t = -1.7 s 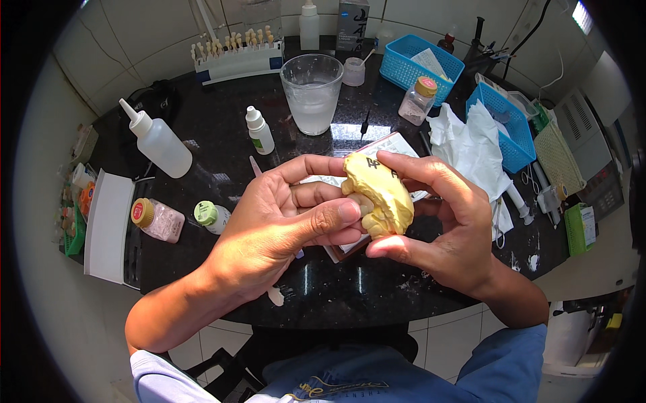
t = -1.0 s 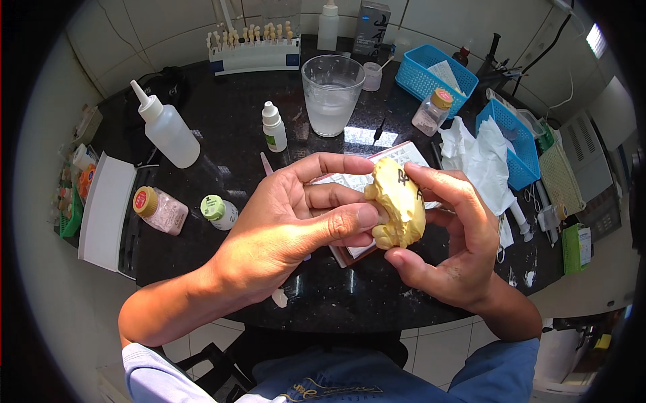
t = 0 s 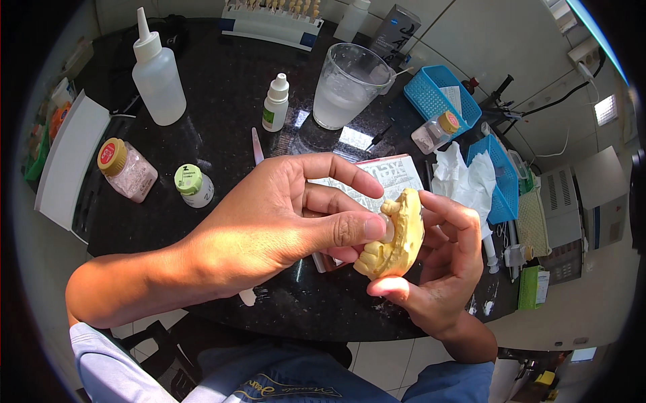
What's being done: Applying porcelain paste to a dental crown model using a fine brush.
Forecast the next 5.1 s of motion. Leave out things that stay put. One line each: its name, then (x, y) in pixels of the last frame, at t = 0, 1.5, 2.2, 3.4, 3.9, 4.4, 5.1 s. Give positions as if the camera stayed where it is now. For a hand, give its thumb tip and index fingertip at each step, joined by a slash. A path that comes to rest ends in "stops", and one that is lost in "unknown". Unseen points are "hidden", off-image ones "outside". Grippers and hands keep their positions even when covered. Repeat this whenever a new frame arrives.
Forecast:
yellow plaster dental model: (396, 236) (392, 223) (393, 220) (405, 220) (407, 241) (396, 263) (381, 212)
small dental crown piece: (387, 228) (381, 221) (383, 220) (407, 188) (403, 212) (389, 202) (371, 189)
left hand: (384, 224)/(371, 194) (373, 225)/(363, 201) (373, 220)/(362, 203) (389, 215)/(386, 170) (397, 214)/(376, 201) (399, 242)/(379, 219) (396, 233)/(381, 177)
right hand: (360, 298)/(422, 198) (365, 272)/(417, 190) (369, 270)/(415, 186) (457, 202)/(386, 196) (449, 197)/(438, 200) (400, 232)/(397, 229) (390, 237)/(382, 198)

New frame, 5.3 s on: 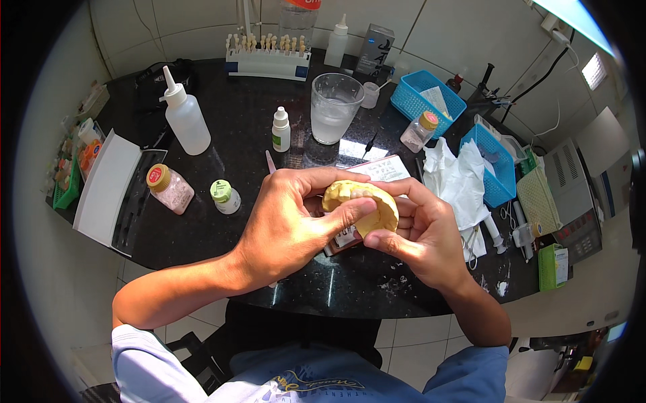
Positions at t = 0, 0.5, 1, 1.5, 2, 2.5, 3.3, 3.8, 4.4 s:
yellow plaster dental model: (363, 206) (352, 261) (344, 303) (344, 304) (356, 230) (380, 249) (374, 243) (348, 242) (335, 240)
small dental crown piece: (344, 191) (348, 275) (332, 319) (332, 319) (340, 234) (386, 271) (397, 260) (374, 252) (358, 248)
left hand: (371, 213)/(369, 190) (352, 278)/(360, 240) (340, 318)/(339, 291) (340, 317)/(337, 291) (341, 269)/(340, 216) (351, 267)/(373, 214) (366, 275)/(365, 205) (349, 268)/(342, 207) (331, 269)/(338, 215)
right hand: (367, 236)/(370, 192) (371, 301)/(369, 236) (351, 335)/(351, 281) (351, 337)/(351, 282) (376, 225)/(370, 196) (386, 235)/(371, 197) (408, 270)/(407, 253) (379, 260)/(380, 250) (367, 255)/(367, 245)

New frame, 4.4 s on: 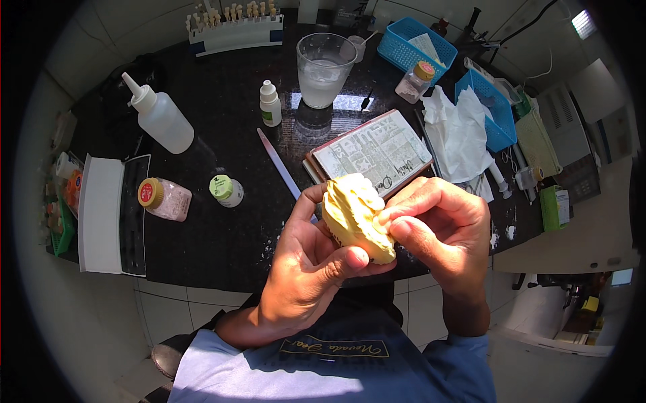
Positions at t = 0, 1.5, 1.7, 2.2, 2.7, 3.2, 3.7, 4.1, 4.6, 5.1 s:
yellow plaster dental model: (356, 217) (346, 210) (338, 209) (296, 211) (274, 202) (272, 202) (261, 208) (256, 212) (267, 211) (263, 215)
small dental crown piece: (382, 223) (378, 220) (397, 205) (406, 200) (410, 163) (383, 166) (369, 168) stops
left hand: (362, 253)/(350, 186) (358, 255)/(322, 174) (351, 249)/(319, 176) (315, 257)/(271, 179) (283, 241)/(251, 165) (279, 231)/(259, 163) (269, 241)/(238, 157) (245, 235)/(241, 162) (272, 236)/(242, 155) (266, 246)/(236, 164)
right hand: (393, 229)/(390, 217) (387, 226)/(388, 206) (406, 209)/(402, 185) (423, 187)/(411, 194) (425, 153)/(415, 154) (390, 171)/(391, 162) (383, 172)/(380, 162) (411, 158)/(412, 153) (413, 166)/(405, 147) (425, 151)/(417, 133)

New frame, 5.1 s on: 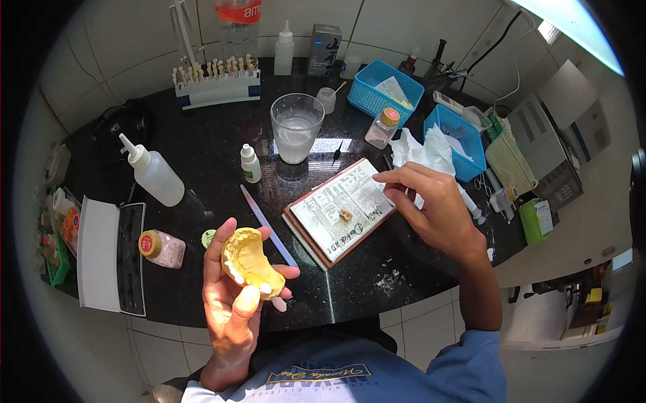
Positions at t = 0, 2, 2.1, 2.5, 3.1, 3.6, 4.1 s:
yellow plaster dental model: (250, 263) (228, 274) (223, 276) (212, 285) (217, 278) (242, 275) (253, 291)
cotton swab: (337, 90) (337, 90) (337, 90) (337, 90) (337, 89) (375, 104) (342, 293)
left hand: (254, 289)/(224, 218) (244, 295)/(185, 240) (242, 295)/(183, 241) (234, 301)/(160, 262) (238, 300)/(172, 251) (262, 306)/(202, 241) (293, 303)/(213, 285)
right hand: (392, 194)/(384, 179) (538, 149)/(536, 146) (538, 151)/(535, 148) (499, 131)/(495, 127) (344, 88)/(340, 82) (410, 101)/(410, 97) (354, 297)/(361, 293)

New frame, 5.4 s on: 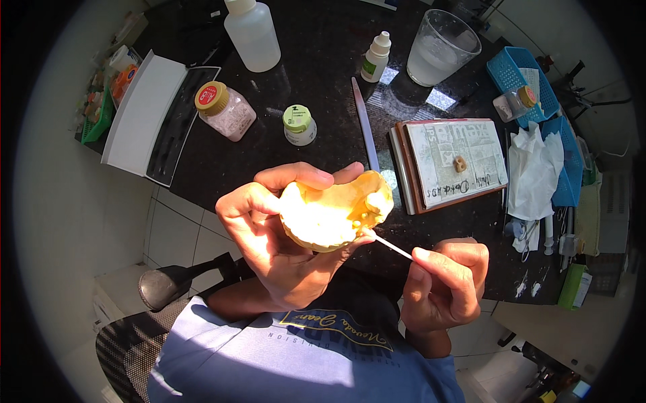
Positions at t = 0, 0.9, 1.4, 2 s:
yellow plaster dental model: (334, 212) (333, 211) (322, 206) (319, 205)
cotton swab: (389, 245) (413, 242) (584, 131) (481, 40)
left hand: (373, 246)/(278, 198) (372, 245)/(279, 195) (356, 242)/(273, 188) (342, 249)/(258, 168)
right hand: (402, 259)/(415, 252) (419, 259)/(435, 253) (597, 164)/(599, 154) (505, 24)/(501, 13)

